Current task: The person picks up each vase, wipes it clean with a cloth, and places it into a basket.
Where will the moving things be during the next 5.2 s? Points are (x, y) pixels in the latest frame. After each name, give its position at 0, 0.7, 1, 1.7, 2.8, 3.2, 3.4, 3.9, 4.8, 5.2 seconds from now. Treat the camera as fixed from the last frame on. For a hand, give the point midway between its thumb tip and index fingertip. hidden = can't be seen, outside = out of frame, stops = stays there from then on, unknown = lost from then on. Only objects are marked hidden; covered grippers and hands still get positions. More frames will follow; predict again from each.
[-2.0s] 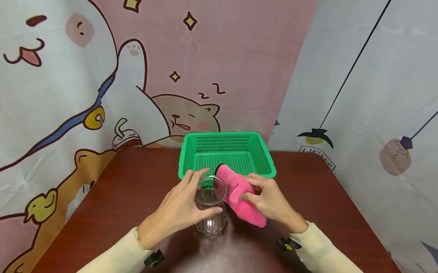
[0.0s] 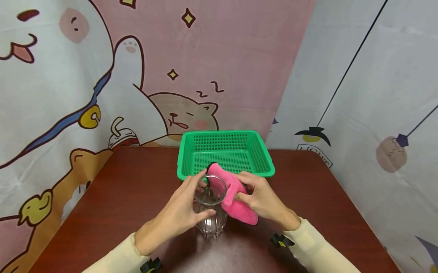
pink cloth: (232, 194) (230, 198) (229, 199) (230, 208) (231, 212) (232, 212) (232, 211) (231, 209) (231, 198) (231, 198)
right hand: (233, 189) (229, 193) (226, 196) (227, 205) (232, 214) (234, 214) (234, 212) (233, 207) (231, 193) (231, 197)

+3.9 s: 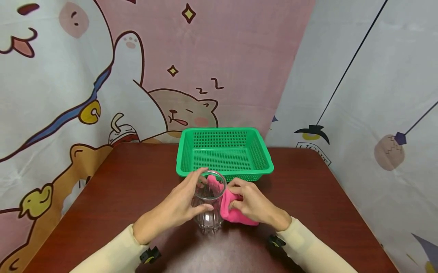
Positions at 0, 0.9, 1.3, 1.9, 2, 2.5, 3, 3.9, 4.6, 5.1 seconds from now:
pink cloth: (229, 205) (229, 194) (229, 194) (228, 195) (228, 195) (228, 202) (228, 207) (230, 211) (230, 212) (230, 208)
right hand: (231, 203) (229, 189) (229, 193) (228, 195) (228, 196) (226, 202) (228, 208) (233, 213) (232, 211) (231, 205)

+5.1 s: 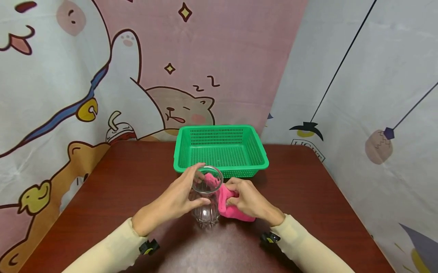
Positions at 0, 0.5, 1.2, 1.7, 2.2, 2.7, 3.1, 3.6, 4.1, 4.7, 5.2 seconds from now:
pink cloth: (227, 202) (225, 196) (226, 188) (226, 187) (226, 188) (225, 189) (225, 196) (225, 202) (227, 206) stops
right hand: (228, 199) (225, 193) (227, 183) (227, 183) (226, 184) (225, 185) (224, 192) (228, 201) (231, 206) stops

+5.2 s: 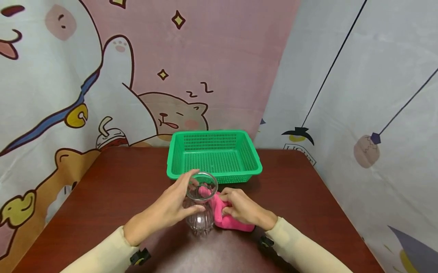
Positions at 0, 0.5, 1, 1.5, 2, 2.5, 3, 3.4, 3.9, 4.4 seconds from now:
pink cloth: (222, 212) (222, 210) (221, 207) (220, 202) (219, 200) (220, 197) (222, 191) (220, 192) (220, 194) (220, 196)
right hand: (225, 211) (223, 206) (223, 204) (220, 198) (219, 195) (220, 191) (223, 185) (222, 188) (221, 192) (220, 195)

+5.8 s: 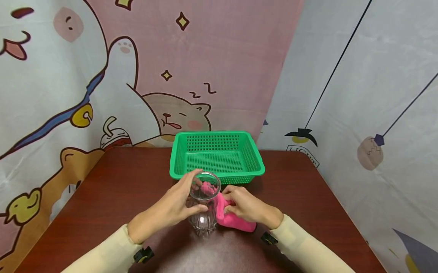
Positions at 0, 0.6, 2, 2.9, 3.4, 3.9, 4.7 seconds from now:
pink cloth: (224, 211) (225, 212) (224, 206) (224, 197) (226, 191) (228, 190) (231, 188)
right hand: (225, 212) (228, 213) (226, 205) (224, 191) (228, 186) (231, 187) (235, 186)

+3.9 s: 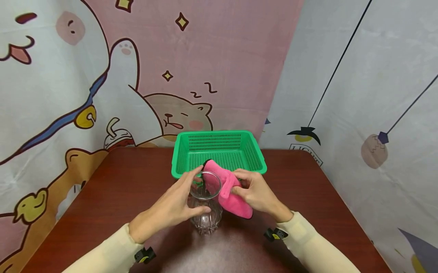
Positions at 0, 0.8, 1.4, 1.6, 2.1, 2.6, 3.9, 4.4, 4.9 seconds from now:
pink cloth: (229, 190) (231, 188) (231, 188) (231, 188) (231, 190) (228, 192) (222, 203) (224, 207) (225, 210)
right hand: (231, 186) (236, 185) (236, 186) (236, 186) (235, 187) (230, 189) (220, 201) (223, 207) (224, 210)

